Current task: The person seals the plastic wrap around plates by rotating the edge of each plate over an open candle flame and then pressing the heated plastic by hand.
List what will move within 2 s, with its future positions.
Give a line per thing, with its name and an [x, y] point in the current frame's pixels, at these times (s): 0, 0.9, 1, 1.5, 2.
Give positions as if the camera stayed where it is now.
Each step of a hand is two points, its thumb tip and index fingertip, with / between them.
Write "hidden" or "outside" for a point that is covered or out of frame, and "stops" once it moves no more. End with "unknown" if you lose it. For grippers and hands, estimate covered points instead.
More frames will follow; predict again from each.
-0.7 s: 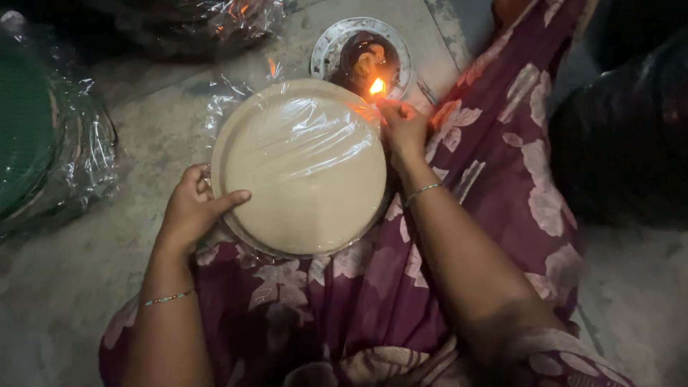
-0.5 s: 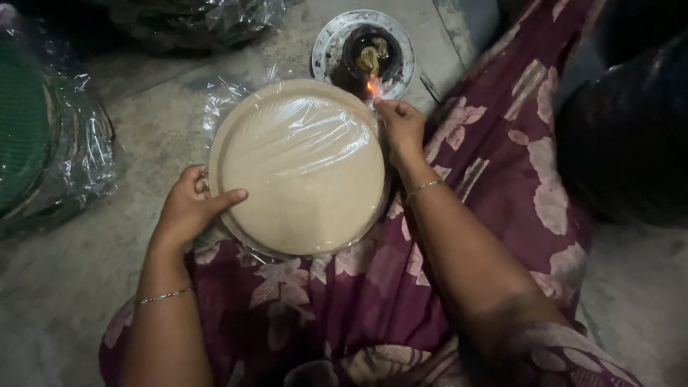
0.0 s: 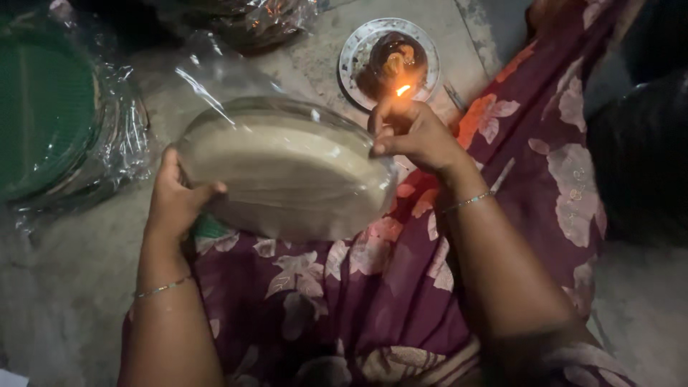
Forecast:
plastic-wrapped stack of green plates with beige underside: [286, 170] [265, 153] [265, 177] [239, 67] [311, 174]
left hand: [230, 182]/[201, 146] [206, 225]/[205, 215] [155, 228]/[156, 219] [114, 128]/[123, 124] [227, 128]/[220, 126]
right hand: [373, 150]/[380, 135] [364, 185]/[356, 182] [400, 177]/[381, 161] [385, 115]/[384, 132] [382, 121]/[382, 113]

